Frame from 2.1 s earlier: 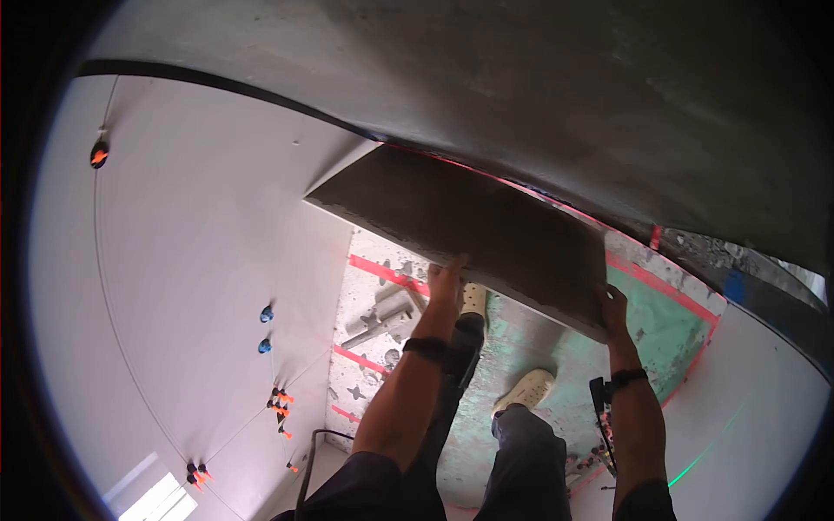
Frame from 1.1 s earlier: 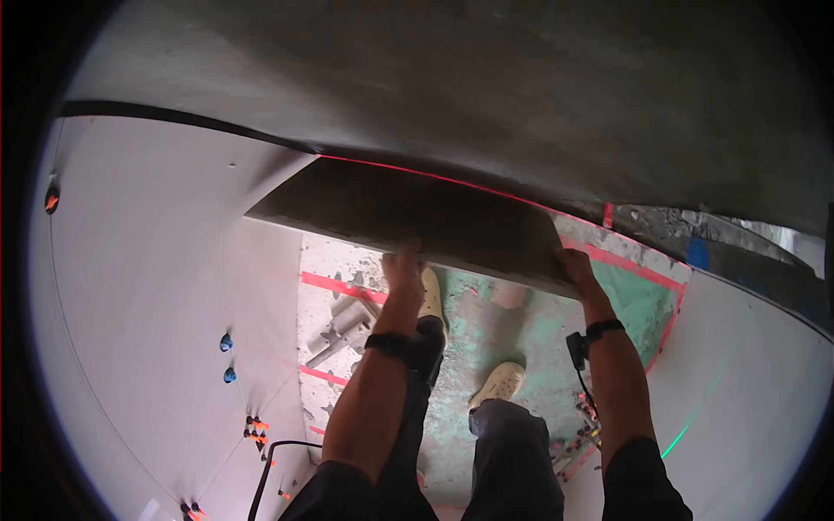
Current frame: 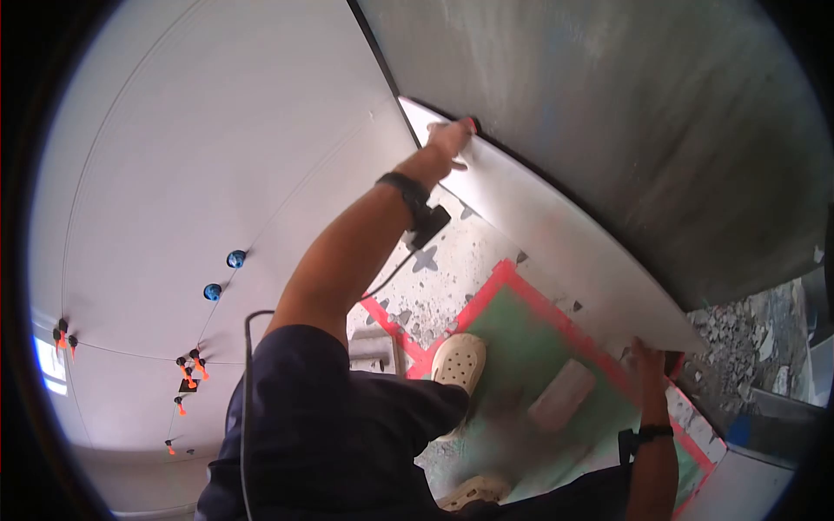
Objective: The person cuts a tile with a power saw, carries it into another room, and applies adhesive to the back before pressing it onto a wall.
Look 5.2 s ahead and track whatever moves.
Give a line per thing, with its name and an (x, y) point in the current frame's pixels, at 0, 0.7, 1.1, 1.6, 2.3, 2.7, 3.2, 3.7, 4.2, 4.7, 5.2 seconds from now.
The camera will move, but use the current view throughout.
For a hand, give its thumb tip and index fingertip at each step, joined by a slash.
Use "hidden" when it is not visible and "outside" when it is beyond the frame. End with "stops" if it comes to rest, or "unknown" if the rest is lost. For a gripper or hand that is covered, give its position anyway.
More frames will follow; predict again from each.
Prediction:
large white rectangular tile: (547, 228) (565, 241) (562, 237) (561, 230) (556, 223) (560, 226) (566, 229) (564, 230) (580, 241) (583, 240) (558, 225)
left hand: (472, 126)/(444, 127) (463, 115)/(467, 122) (460, 112)/(460, 121) (461, 104)/(451, 108) (457, 110)/(444, 116) (439, 119)/(426, 91) (443, 123)/(431, 103) (442, 121)/(431, 102) (432, 120)/(429, 98) (431, 123)/(428, 100) (404, 211)/(399, 200)
right hand: (631, 346)/(638, 338) (635, 336)/(639, 333) (636, 328)/(641, 326) stops

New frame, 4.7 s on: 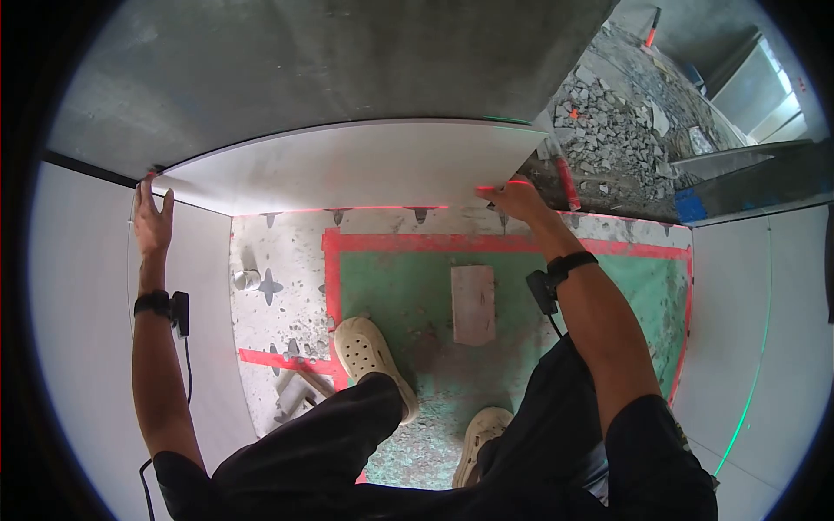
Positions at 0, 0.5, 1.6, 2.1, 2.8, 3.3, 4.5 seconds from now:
large white rectangular tile: (352, 165) (343, 164) (325, 166) (329, 167) (348, 167) stops
left hand: (166, 190)/(152, 174) (211, 272)/(205, 265) (213, 258)/(207, 252) stops
right hand: (473, 195)/(484, 191) (485, 192)/(491, 189) (484, 193)/(490, 184) (482, 194)/(492, 185) (482, 196)/(495, 187) (486, 196)/(497, 185) (492, 187)/(499, 181)

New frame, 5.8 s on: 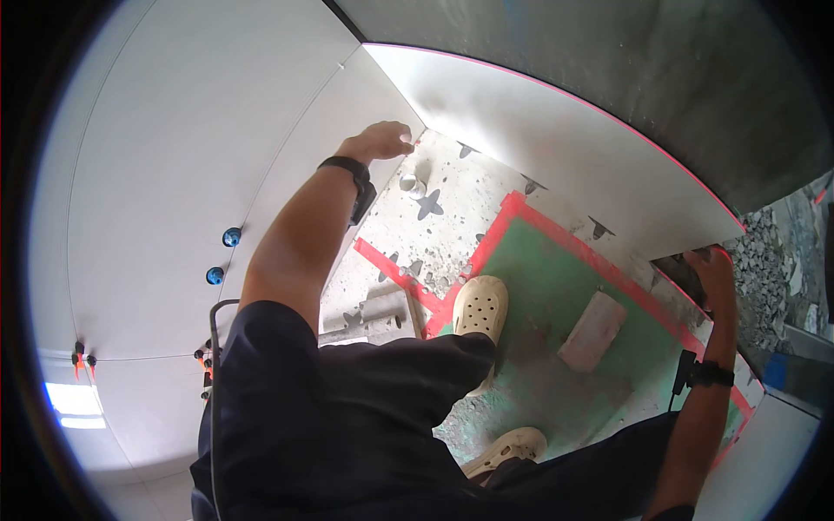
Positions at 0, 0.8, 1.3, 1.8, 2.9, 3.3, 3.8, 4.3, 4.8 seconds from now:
large white rectangular tile: (547, 137) (583, 153) (599, 160) (600, 159) (603, 162) (572, 150) (566, 144) (577, 152) (603, 162)
left hand: (410, 151)/(406, 143) (423, 73)/(418, 44) (451, 67)/(447, 47) (450, 65)/(445, 47) (448, 65)/(443, 46) (451, 70)/(452, 48) (451, 70)/(454, 50) (444, 72)/(447, 50) (451, 66)/(450, 46)

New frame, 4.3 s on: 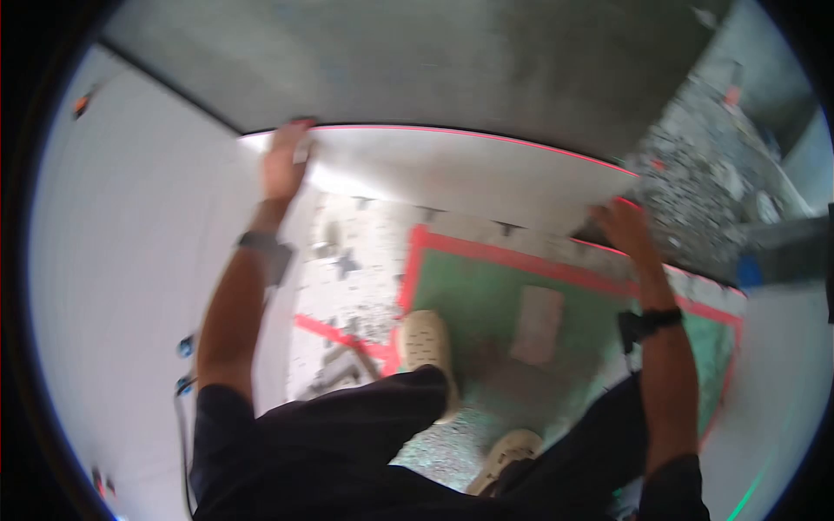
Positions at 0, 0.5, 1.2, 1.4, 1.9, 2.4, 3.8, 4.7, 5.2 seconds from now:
large white rectangular tile: (443, 172) (469, 171) (470, 172) (470, 172) (472, 172) (473, 174) (458, 166) (402, 172) (407, 173)
right hand: (591, 215)/(604, 212) (587, 209)/(603, 215) (589, 212)/(603, 216) (589, 212)/(603, 215) (596, 216)/(607, 213) (598, 215)/(609, 209) (645, 178)/(638, 176) (614, 189)/(627, 188) (633, 184)/(644, 193)

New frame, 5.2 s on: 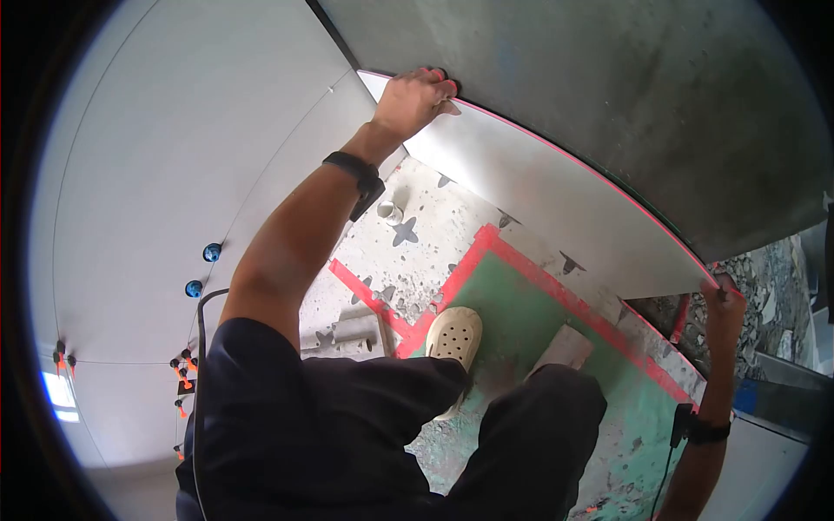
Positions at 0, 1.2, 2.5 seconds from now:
large white rectangular tile: (532, 182) (669, 432) hidden
left hand: (455, 111)/(448, 92) (451, 227)/(462, 222) unknown
right hand: (706, 281)/(710, 292) outside/(703, 515) unknown

